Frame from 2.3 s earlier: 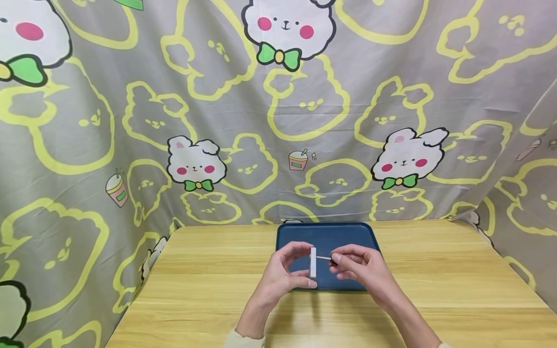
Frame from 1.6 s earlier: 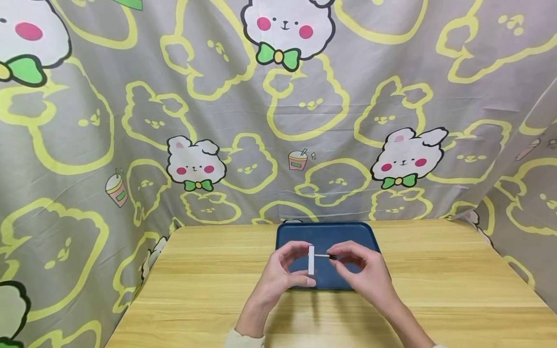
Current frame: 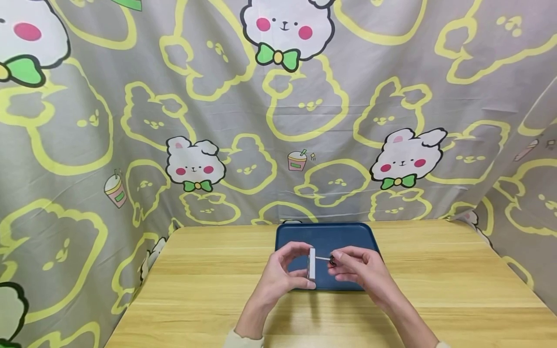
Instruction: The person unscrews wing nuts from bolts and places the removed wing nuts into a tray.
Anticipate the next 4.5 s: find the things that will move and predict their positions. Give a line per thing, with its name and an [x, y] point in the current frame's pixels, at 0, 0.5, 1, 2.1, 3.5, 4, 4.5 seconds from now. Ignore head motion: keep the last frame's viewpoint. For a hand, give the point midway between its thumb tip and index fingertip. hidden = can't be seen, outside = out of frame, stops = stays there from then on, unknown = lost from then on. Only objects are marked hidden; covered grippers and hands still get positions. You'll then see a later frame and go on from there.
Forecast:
square metal plate with bolt: [312, 265] [311, 264] [310, 262] [310, 262] [309, 261] [309, 266] [321, 277]
black wing nut: [332, 260] [332, 260] [331, 259] [330, 258] [333, 256] [337, 254] [342, 253]

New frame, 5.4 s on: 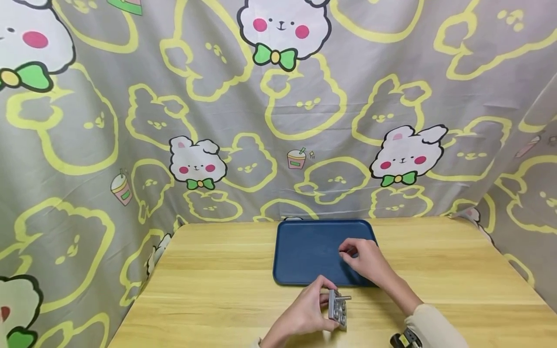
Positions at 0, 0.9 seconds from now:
black wing nut: [342, 252] [324, 250]
left hand: [339, 311] [328, 317]
right hand: [341, 256] [324, 252]

